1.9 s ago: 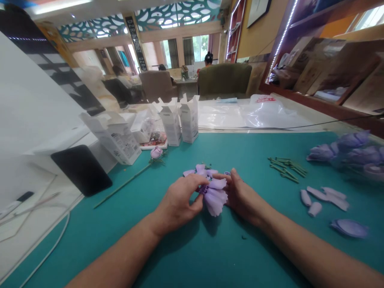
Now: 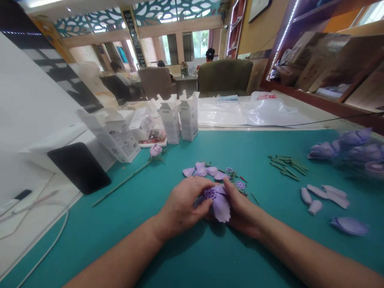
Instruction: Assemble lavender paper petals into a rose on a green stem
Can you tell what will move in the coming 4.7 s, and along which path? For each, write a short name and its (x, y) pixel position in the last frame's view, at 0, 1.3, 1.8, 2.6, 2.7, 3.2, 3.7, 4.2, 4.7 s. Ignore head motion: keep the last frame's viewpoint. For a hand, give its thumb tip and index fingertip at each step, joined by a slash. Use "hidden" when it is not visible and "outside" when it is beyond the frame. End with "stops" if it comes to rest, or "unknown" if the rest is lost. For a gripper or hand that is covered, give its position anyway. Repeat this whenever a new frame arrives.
lavender paper flower head: (218, 202) (220, 202) (220, 202) (215, 198) (215, 199) (216, 201) (217, 196) stops
green stem with pale rosebud: (133, 174) (133, 174) (133, 174) (133, 174) (133, 174) (133, 174) (147, 156) (152, 176) (182, 200)
left hand: (210, 199)/(218, 188) (211, 202)/(218, 190) (211, 202)/(219, 191) (203, 188)/(205, 176) (189, 174)/(190, 168) (140, 153)/(140, 151) (155, 162)/(152, 161) (163, 180)/(161, 185) (178, 196)/(167, 204)
right hand: (219, 177)/(201, 186) (219, 177)/(204, 188) (219, 177)/(202, 187) (216, 174)/(205, 184) (216, 175)/(205, 185) (215, 179)/(205, 183) (217, 177)/(207, 182) (218, 174)/(210, 181) unknown

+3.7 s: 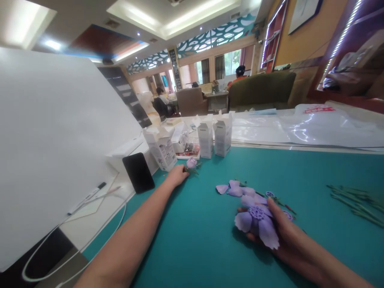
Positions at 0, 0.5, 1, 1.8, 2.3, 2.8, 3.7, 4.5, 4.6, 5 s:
lavender paper flower head: (257, 220) (258, 216) (260, 218) (262, 222) (265, 220) (264, 216) (266, 122) (255, 78) (251, 73) (227, 72)
green stem with pale rosebud: (188, 167) (206, 188) (232, 214) (237, 220) (246, 224) (249, 223) hidden hidden hidden hidden
left hand: (190, 172)/(188, 171) (205, 192)/(202, 196) (218, 209)/(208, 216) (215, 211)/(210, 218) (215, 211)/(213, 217) (217, 212)/(214, 217) (234, 174)/(226, 175) (272, 160)/(267, 166) (271, 165)/(255, 165) (222, 132)/(206, 135)

